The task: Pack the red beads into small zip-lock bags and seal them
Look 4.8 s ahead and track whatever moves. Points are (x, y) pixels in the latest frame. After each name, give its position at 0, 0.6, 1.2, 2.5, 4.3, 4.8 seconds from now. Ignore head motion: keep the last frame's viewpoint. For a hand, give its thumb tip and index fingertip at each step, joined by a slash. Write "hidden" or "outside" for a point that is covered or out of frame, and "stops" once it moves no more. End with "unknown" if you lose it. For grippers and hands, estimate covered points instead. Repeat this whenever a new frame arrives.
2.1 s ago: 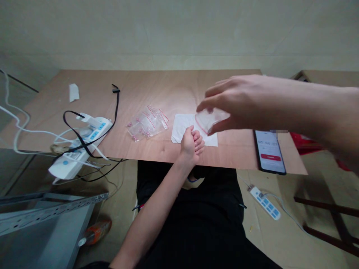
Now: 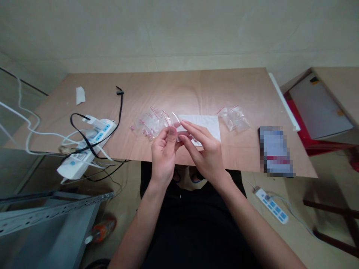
small clear zip-lock bag: (173, 124) (186, 141) (185, 140) (195, 156) hidden hidden
left hand: (178, 126)/(181, 127) (191, 141)/(191, 143) (191, 145)/(195, 151) (188, 157)/(185, 166) (200, 135)/(210, 141) unknown
right hand: (183, 138)/(176, 124) (191, 148)/(186, 141) (193, 150)/(187, 151) (208, 154)/(205, 154) unknown

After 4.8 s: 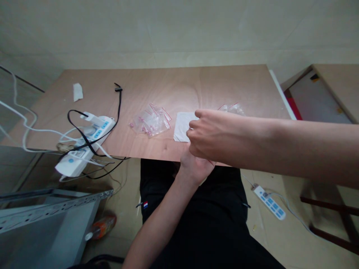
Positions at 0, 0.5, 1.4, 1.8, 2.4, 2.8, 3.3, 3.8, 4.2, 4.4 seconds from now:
small clear zip-lock bag: hidden (226, 100) (234, 112) hidden hidden hidden hidden hidden hidden hidden
small clear zip-lock bag: hidden hidden hidden hidden (146, 122) (167, 127) (171, 127) (172, 130) (181, 134) (182, 134)
right hand: (235, 141)/(208, 125) (278, 42)/(315, 61) (223, 113)/(229, 106) (222, 109)/(235, 101) (216, 106)/(224, 93) (175, 131)/(173, 127) (177, 140)/(169, 135) (178, 142)/(172, 143) (192, 136)/(186, 137) (194, 140)/(183, 122)

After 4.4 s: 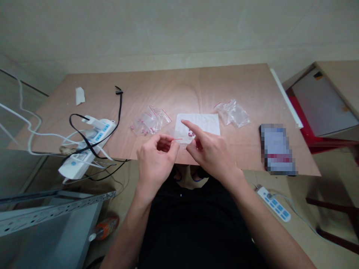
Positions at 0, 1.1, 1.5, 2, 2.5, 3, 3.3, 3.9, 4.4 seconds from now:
small clear zip-lock bag: (179, 137) (196, 136) (213, 123) (225, 114) (233, 107) (236, 114) stops
small clear zip-lock bag: hidden hidden hidden hidden hidden hidden hidden (154, 122) (178, 131)
left hand: (175, 142)/(174, 142) (180, 123)/(197, 123) unknown
right hand: (193, 142)/(182, 124) (192, 143)/(188, 133) (197, 121)/(199, 133) unknown

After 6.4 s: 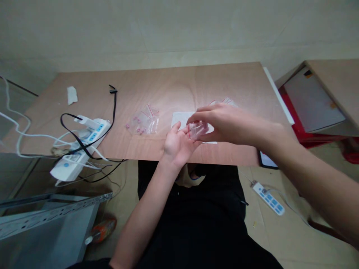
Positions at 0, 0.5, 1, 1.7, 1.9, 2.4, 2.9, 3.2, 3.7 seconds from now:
small clear zip-lock bag: (199, 129) (209, 108) (220, 85) (230, 112) hidden hidden hidden hidden hidden
small clear zip-lock bag: hidden hidden hidden hidden hidden (135, 120) (180, 117) (182, 120) (190, 126)
left hand: (182, 121)/(198, 124) (192, 121)/(202, 124) (196, 114)/(196, 126) (193, 116)/(192, 120) (156, 111)/(149, 108) (140, 113)/(142, 114) (174, 124)/(183, 123) (189, 122)/(189, 123) (200, 132)/(195, 135)
right hand: (196, 140)/(192, 132) (185, 118)/(184, 118) (215, 62)/(224, 73) (219, 107)/(225, 101) (223, 105)/(225, 98) (219, 103)/(229, 90) (179, 124)/(175, 121) (188, 131)/(183, 121) (190, 128)/(184, 131)

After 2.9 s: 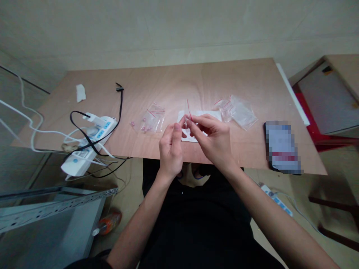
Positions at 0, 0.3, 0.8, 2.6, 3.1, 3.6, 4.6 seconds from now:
small clear zip-lock bag: (187, 116) (191, 118) (200, 125) (212, 132) hidden hidden (239, 106)
left hand: (180, 123)/(190, 122) (196, 121)/(196, 122) (208, 132)/(202, 135) (181, 121)/(191, 126) (196, 125)/(206, 121) (192, 117)/(194, 129) (153, 110)/(148, 114)
right hand: (186, 123)/(182, 120) (195, 130)/(189, 120) (197, 128)/(191, 130) (199, 142)/(196, 122) (205, 114)/(200, 119) unknown

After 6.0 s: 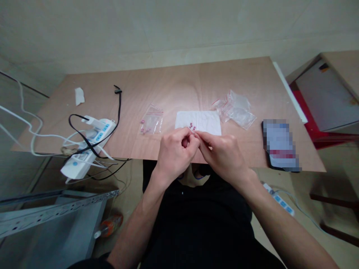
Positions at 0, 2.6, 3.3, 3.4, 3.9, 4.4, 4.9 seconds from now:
small clear zip-lock bag: (192, 134) hidden (245, 106) stops
small clear zip-lock bag: (151, 120) (151, 120) (151, 120) (151, 120) (144, 118) (189, 115) (197, 118)
left hand: (193, 136)/(189, 148) (189, 112)/(190, 123) (191, 112)/(191, 118) (176, 111)/(175, 113) (149, 111)/(152, 114) (182, 111)/(182, 115) (202, 116)/(201, 118)

